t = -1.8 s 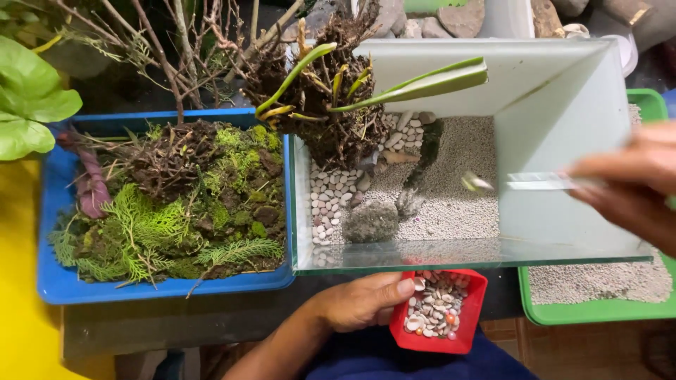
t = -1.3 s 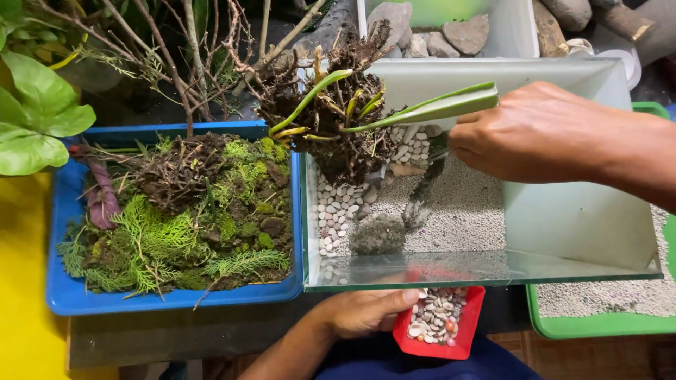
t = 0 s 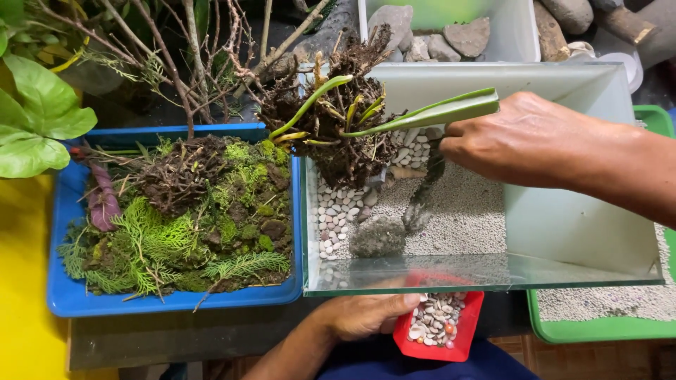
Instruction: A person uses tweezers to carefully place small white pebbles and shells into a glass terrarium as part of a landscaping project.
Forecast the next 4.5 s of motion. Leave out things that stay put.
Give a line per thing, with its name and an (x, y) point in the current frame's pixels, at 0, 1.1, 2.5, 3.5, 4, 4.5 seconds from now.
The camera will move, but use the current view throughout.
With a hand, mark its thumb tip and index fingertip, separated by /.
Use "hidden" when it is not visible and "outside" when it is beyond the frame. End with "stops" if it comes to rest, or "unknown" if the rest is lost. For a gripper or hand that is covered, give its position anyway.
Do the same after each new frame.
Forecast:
metal tweezers: hidden hidden (547, 342) (500, 331) (497, 335) (476, 317)
left hand: (422, 300)/(458, 284) (417, 296)/(441, 295) (408, 284)/(439, 292) (411, 287)/(445, 296) (403, 289)/(441, 302) (404, 288)/(438, 307)
right hand: (475, 146)/(482, 154) (475, 143)/(478, 151) (585, 358)/(570, 326) (531, 338)/(508, 319) (528, 349)/(506, 320) (532, 329)/(498, 302)

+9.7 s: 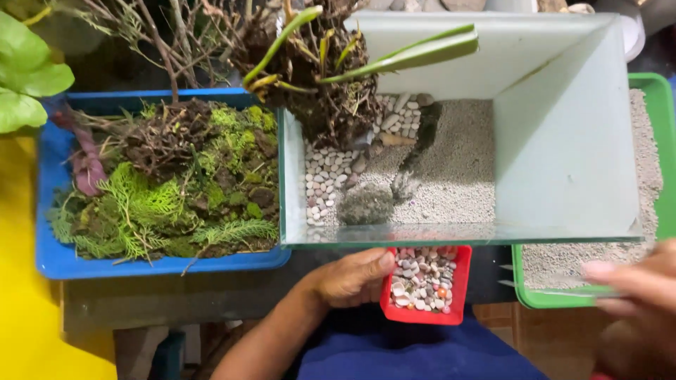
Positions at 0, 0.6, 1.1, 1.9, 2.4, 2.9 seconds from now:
red plastic cup of pebbles: (426, 284) (441, 289) (448, 295) (439, 301) hidden hidden
metal tweezers: hidden (465, 269) (474, 274) (459, 320) (473, 277) (448, 278)
left hand: (393, 258)/(427, 268) (408, 259)/(439, 263) (413, 274)/(454, 276) (395, 277)/(468, 254) unknown

